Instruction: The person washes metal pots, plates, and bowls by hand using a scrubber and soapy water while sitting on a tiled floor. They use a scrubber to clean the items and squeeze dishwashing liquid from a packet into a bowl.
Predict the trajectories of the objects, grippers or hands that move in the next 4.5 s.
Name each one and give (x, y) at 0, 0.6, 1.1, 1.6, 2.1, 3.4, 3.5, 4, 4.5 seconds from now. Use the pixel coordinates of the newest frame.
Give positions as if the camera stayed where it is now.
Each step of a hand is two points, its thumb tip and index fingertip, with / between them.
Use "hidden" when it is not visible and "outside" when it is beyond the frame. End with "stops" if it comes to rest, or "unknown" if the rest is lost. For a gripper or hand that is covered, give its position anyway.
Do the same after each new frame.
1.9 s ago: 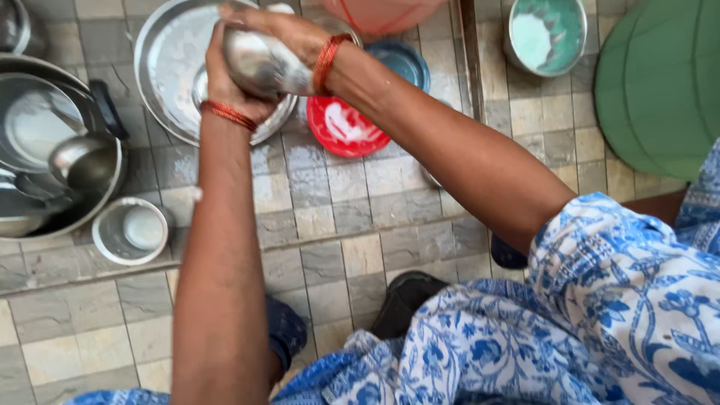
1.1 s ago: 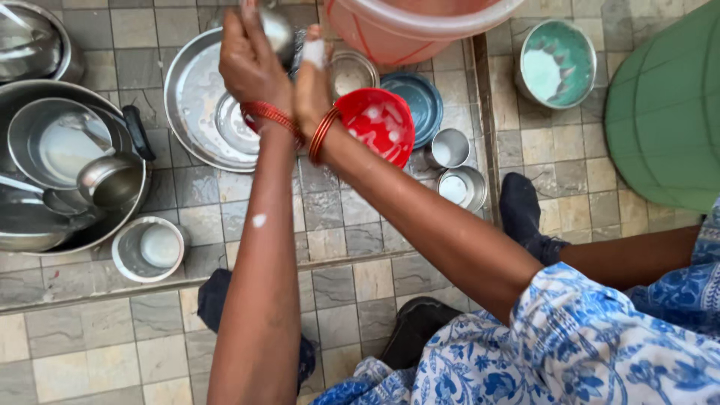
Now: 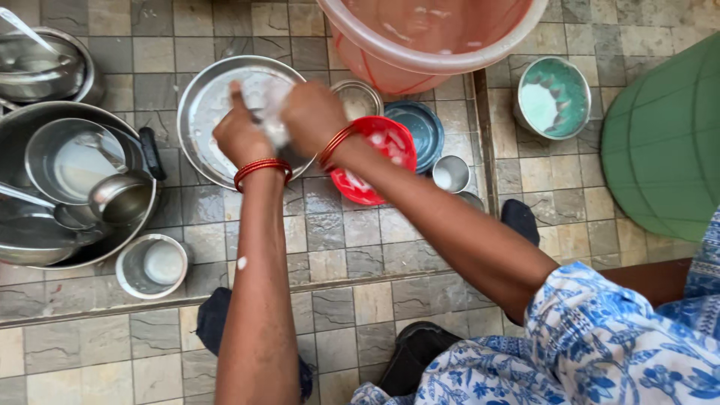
steel wool scrubber: (277, 113) (300, 112) (343, 126) (303, 120) (263, 114) (292, 160) (283, 152) (275, 187) (261, 139)
small rounded steel bowl: (270, 121) (295, 126) (303, 90) (292, 146) (259, 111) (241, 151) stops
small steel spoon: (29, 33) (29, 33) (29, 33) (29, 33) (29, 33) (8, 22) (13, 29) hidden hidden
round flat-bottomed steel container: (39, 68) (39, 68) (39, 68) (39, 68) (39, 68) (39, 68) (39, 68) (14, 69) (17, 68)
left hand: (234, 75)/(258, 103) (272, 83)/(282, 124) (334, 110)/(326, 114) (259, 128)/(271, 131) (250, 90)/(259, 89) (61, 60)/(50, 38) (61, 83)/(35, 43) (59, 80)/(42, 68) (195, 96)/(179, 69)
right hand: (300, 126)/(298, 122) (285, 101)/(293, 104) (331, 90)/(302, 99) (291, 115)/(295, 135) (254, 137)/(248, 126) (270, 160)/(273, 149) (272, 160)/(265, 144) (264, 161)/(273, 160) (263, 113)/(256, 132)

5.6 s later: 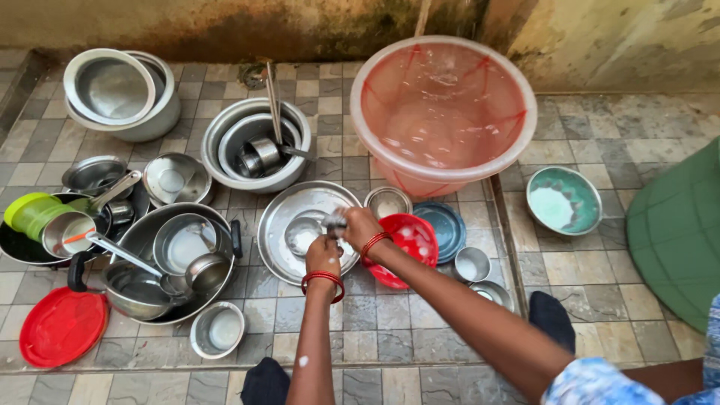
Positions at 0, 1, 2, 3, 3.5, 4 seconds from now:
steel wool scrubber: (335, 223) (346, 222) (345, 222) (377, 255) (362, 255) (525, 192)
small steel spoon: (333, 231) (327, 216) (327, 224) (345, 233) stops
round flat-bottomed steel container: (175, 180) (175, 180) (175, 180) (167, 189) (108, 175) (194, 142)
left hand: (332, 237)/(339, 246) (325, 230)/(330, 230) (331, 232)/(328, 227) (138, 183)/(131, 194) (142, 171)/(156, 169) (231, 143)/(235, 133)
right hand: (338, 226)/(333, 214) (347, 198)/(332, 207) (340, 225)/(350, 241) (371, 252)/(376, 237) (359, 258)/(358, 243) (501, 204)/(516, 202)

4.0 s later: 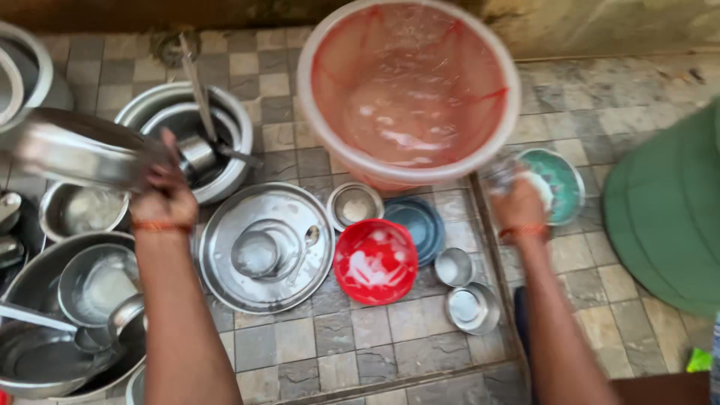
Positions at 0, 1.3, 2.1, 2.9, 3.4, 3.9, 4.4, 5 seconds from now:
steel wool scrubber: (502, 174) (314, 232) (300, 228) (285, 261) (276, 251) (316, 234) (275, 232) (263, 222)
round flat-bottomed steel container: (88, 152) (296, 257) (322, 241) (302, 230) (281, 229) (282, 254) (280, 223) (252, 206)
left hand: (145, 148)/(149, 132) (266, 236)/(262, 214) (275, 221)/(276, 198) (271, 203)/(287, 170) (267, 214)/(272, 189) (274, 210)/(281, 197) (260, 181)/(262, 165) (242, 164)/(241, 149)
right hand: (477, 189)/(492, 185) (300, 253)/(290, 241) (299, 244)/(295, 222) (289, 267)/(286, 230) (286, 266)/(297, 260) (309, 263)/(306, 254) (282, 211)/(272, 205) (255, 243)/(254, 220)

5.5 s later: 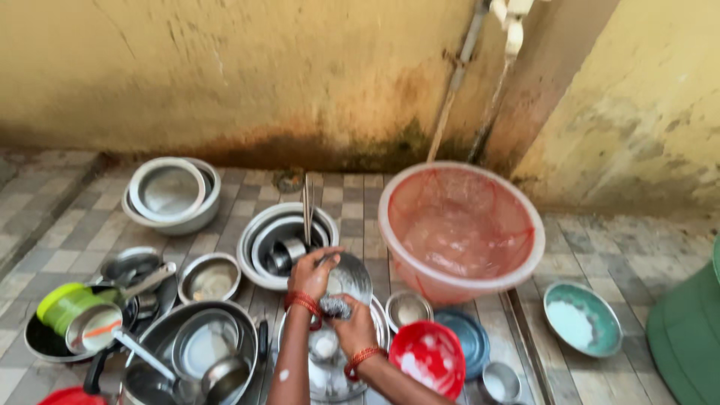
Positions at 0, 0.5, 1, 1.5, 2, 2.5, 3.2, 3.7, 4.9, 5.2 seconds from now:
steel wool scrubber: (335, 306) (336, 320) hidden hidden hidden (341, 341) (344, 376) (368, 352) hidden hidden
round flat-bottomed steel container: (343, 283) (342, 298) (342, 285) (338, 301) (333, 320) (349, 319) (354, 351) (362, 366) (357, 332) (366, 329)
left hand: (339, 258)/(341, 249) (337, 271)/(342, 262) (335, 259)/(339, 255) (524, 5)/outside unknown
right hand: (326, 320)/(329, 303) (322, 330)/(329, 310) (318, 285)/(324, 273) unknown

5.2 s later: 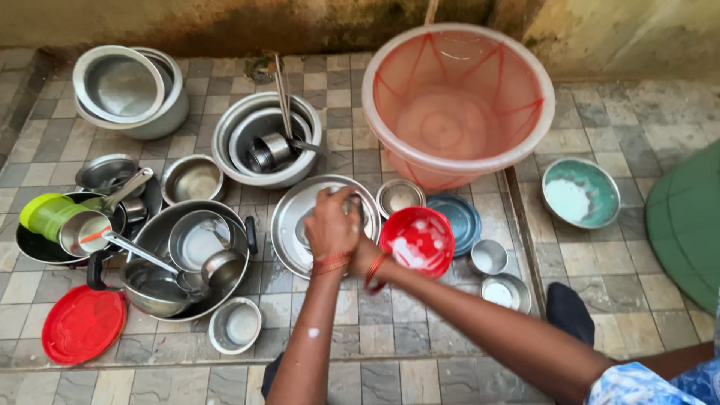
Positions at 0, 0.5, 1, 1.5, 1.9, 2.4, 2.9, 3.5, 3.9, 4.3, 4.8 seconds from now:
steel wool scrubber: hidden (375, 178) (308, 223) (316, 229) (342, 196) (356, 203) hidden hidden hidden (357, 225) (347, 272)
round flat-bottomed steel container: (351, 216) (312, 235) (329, 229) (322, 224) (330, 218) (335, 222) (348, 243) (362, 244) (347, 231) (336, 226) (293, 215)
left hand: (350, 197)/(348, 182) (269, 204)/(284, 210) (280, 225)/(303, 218) (282, 230)/(303, 219) (318, 203)/(332, 218) (331, 196)/(331, 215) (326, 202)/(336, 237) (335, 215)/(347, 245) (336, 213)/(341, 243) (344, 215)/(349, 229) (332, 217)/(323, 218)
right hand: (339, 252)/(332, 232) (344, 185)/(362, 175) (319, 228)/(303, 205) (317, 230)/(315, 199) (338, 199)/(336, 183) (344, 200)/(350, 197) (359, 218)/(365, 222) (368, 225)/(364, 216) (357, 214)/(358, 213) (369, 199)/(361, 214) (343, 277)/(348, 267)

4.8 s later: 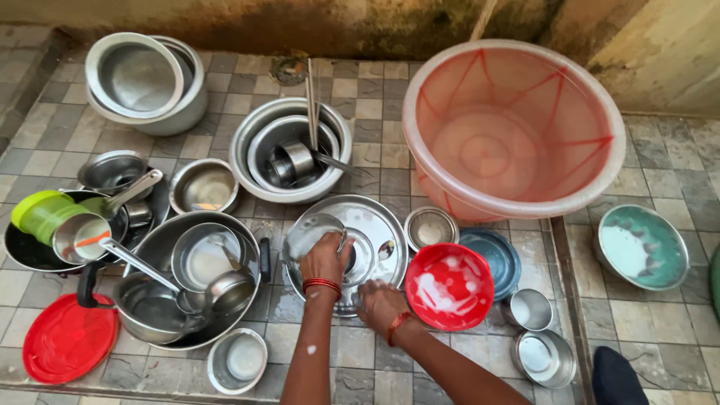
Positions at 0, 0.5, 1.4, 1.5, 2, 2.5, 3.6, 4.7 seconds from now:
steel wool scrubber: (362, 299) (378, 281) (408, 245) (381, 213) (356, 207) (373, 217) (350, 204) (354, 231)
round flat-bottomed steel container: (314, 241) (378, 288) (393, 306) stops
large round steel plate: (345, 255) (409, 343) (426, 346) stops
small round steel lid: (431, 230) (431, 230) (343, 221) (366, 225) (367, 215) (377, 230) (357, 221) (356, 227)
red plastic bowl: (449, 286) (491, 285) (508, 279) stops
blue plastic lid: (485, 263) (473, 254) (481, 253) stops
left hand: (353, 240)/(343, 240) (396, 243)/(384, 251) (329, 223)/(326, 200) (339, 218)/(327, 198) (333, 209)/(330, 207) (344, 213)/(347, 208) (353, 233)/(350, 221) (333, 216)/(338, 214)
right hand: (357, 306)/(363, 294) (440, 362)/(440, 357) (409, 246)/(413, 246) (390, 224)/(395, 216) (359, 237)/(356, 229) (371, 231)/(369, 222) (360, 204)/(352, 195) (356, 264)/(350, 228)

